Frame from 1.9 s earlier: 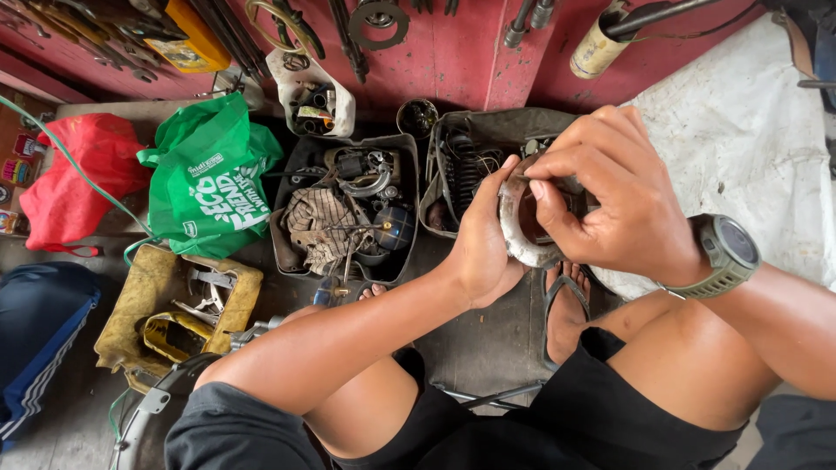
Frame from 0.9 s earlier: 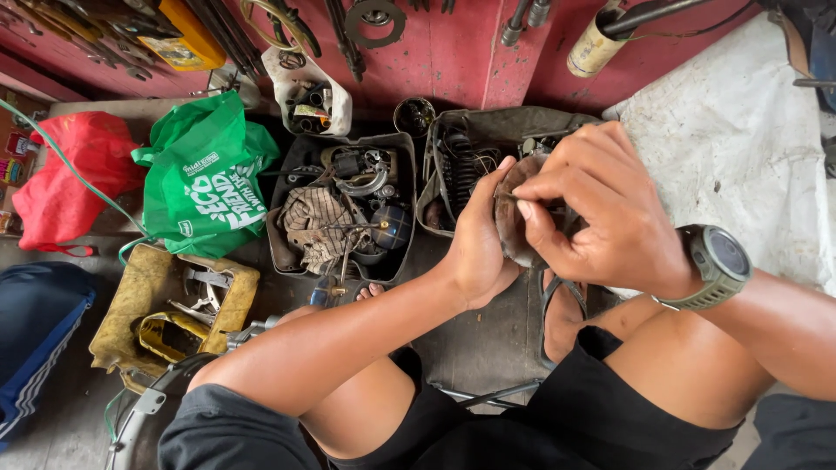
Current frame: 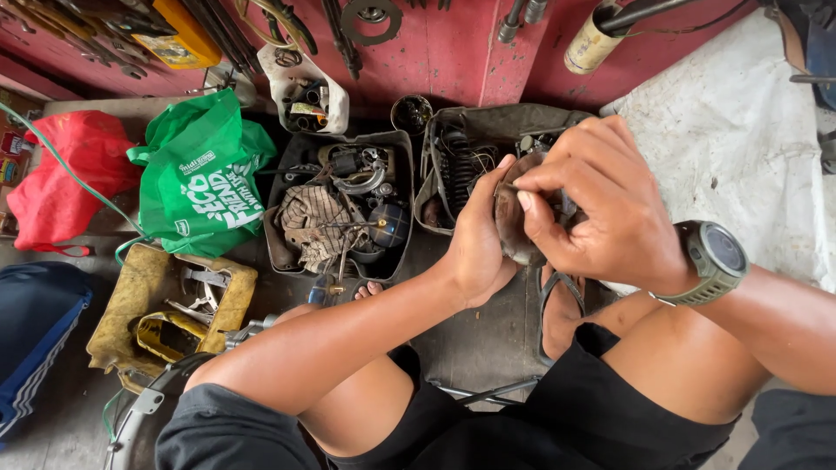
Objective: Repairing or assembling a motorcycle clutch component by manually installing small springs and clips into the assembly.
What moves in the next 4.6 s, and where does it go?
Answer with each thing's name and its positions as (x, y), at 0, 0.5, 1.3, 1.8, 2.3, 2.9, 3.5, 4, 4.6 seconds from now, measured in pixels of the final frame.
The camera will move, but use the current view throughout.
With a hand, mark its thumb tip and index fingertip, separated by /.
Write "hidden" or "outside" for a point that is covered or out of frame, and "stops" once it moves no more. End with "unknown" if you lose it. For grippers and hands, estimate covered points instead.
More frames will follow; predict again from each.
left hand: (512, 156)/(545, 180) (516, 157)/(546, 198) (517, 158)/(536, 202) (518, 159)/(532, 200) (517, 157)/(539, 200) (517, 158)/(536, 196) (517, 158)/(532, 191) (516, 157)/(546, 191) (516, 158)/(538, 194)

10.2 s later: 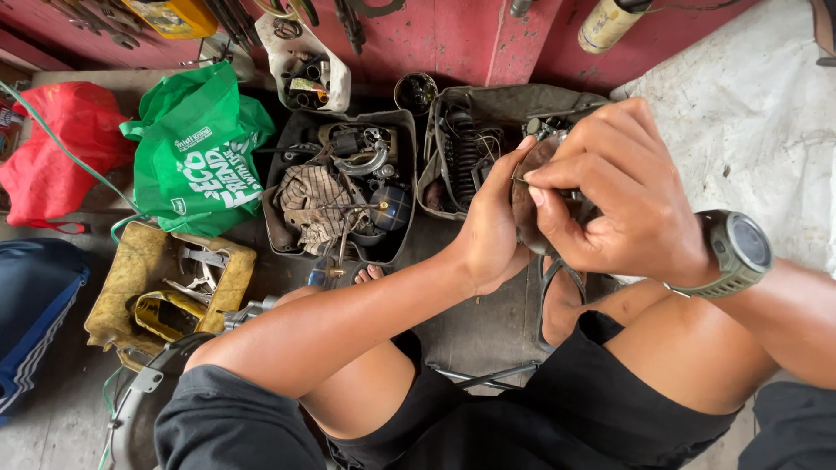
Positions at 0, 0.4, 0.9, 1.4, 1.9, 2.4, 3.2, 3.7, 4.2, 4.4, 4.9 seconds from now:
left hand: (535, 140)/(544, 186) (533, 138)/(556, 186) (533, 140)/(552, 177) (536, 139)/(542, 183) (534, 138)/(548, 190) (534, 141)/(557, 176) (534, 140)/(547, 184) (536, 140)/(546, 192) (535, 140)/(549, 181) (536, 139)/(534, 197) (535, 141)/(554, 179)
right hand: (538, 176)/(540, 183) (542, 164)/(546, 165) (538, 168)/(541, 172) (536, 172)/(539, 181) (537, 177)/(539, 184) (539, 171)/(542, 176) (540, 169)/(545, 172) (541, 166)/(544, 168) (540, 168)/(542, 176) (539, 175)/(539, 181) (541, 169)/(543, 173)

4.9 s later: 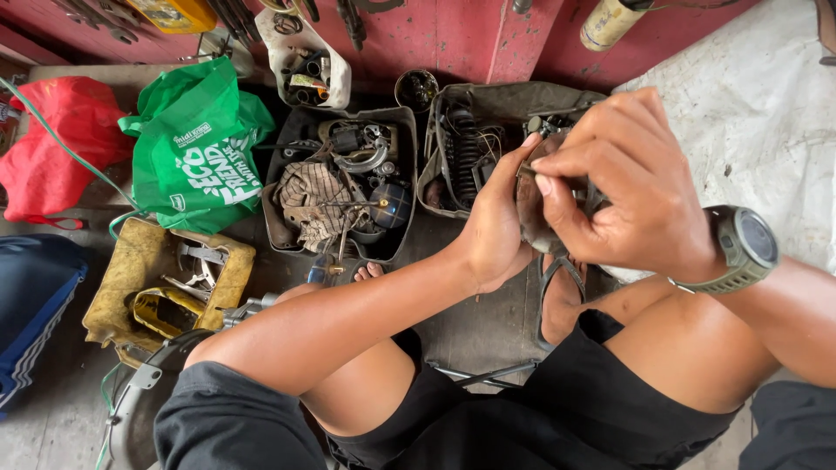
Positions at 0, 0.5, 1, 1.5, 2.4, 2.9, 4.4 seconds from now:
small thin metal pick: (529, 170) (530, 162) (528, 171) (526, 173) (525, 177) (529, 169) (550, 191)
left hand: (539, 139)/(557, 177) (537, 138)/(558, 182) (537, 137)/(576, 160) (538, 138)/(559, 175) (538, 136)/(551, 180) (537, 137)/(570, 158) (531, 158)/(595, 171)
right hand: (544, 166)/(547, 171) (547, 160)/(549, 162) (544, 168)/(546, 170) (542, 169)/(544, 174) (541, 170)/(543, 178) (544, 165)/(545, 169) (568, 183)/(569, 191)

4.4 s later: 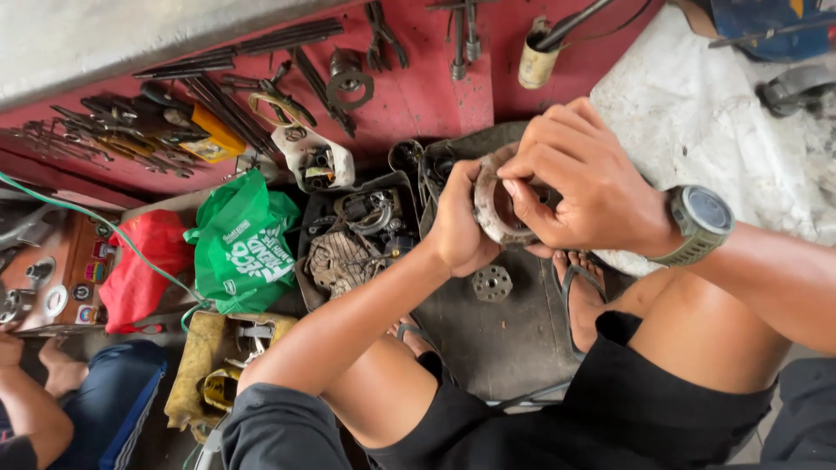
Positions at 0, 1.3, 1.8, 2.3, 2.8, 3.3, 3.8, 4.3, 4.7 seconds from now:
round metal clutch housing: (515, 196) (506, 195) (510, 201) (536, 215) stops
small thin metal pick: (499, 179) (481, 175) (503, 181) (532, 190) stops
left hand: (491, 162)/(543, 167) (473, 140)/(520, 195) (488, 149)/(544, 169) (528, 161)/(568, 216) (525, 160)/(582, 182) (523, 159)/(567, 191) (526, 156)/(561, 214) (526, 156)/(569, 198) (526, 159)/(553, 218)
right hand: (511, 171)/(514, 178) (494, 162)/(492, 172) (513, 173)/(518, 176) (544, 189)/(545, 191) stops

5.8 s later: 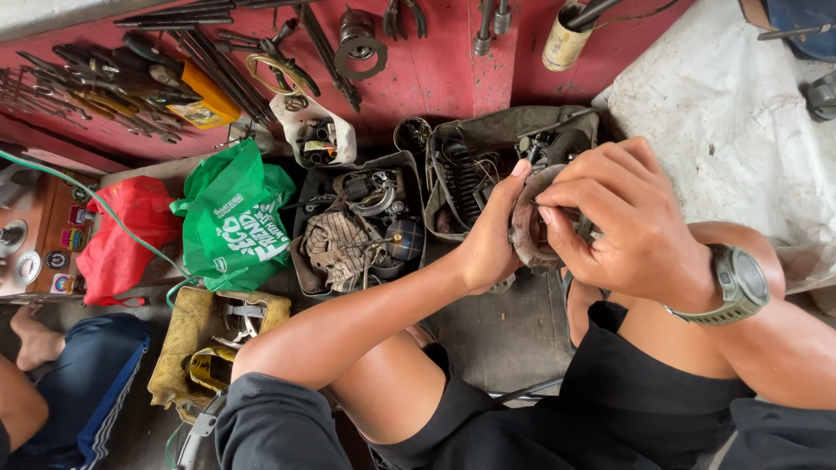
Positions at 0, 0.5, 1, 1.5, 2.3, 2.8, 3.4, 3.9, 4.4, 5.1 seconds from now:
left hand: (528, 159)/(577, 207) (529, 159)/(581, 209) (527, 159)/(575, 207) (528, 159)/(583, 191) (528, 162)/(583, 198) (527, 158)/(571, 211) (529, 160)/(572, 205) (528, 159)/(573, 212) (527, 160)/(536, 227) (529, 160)/(571, 207)

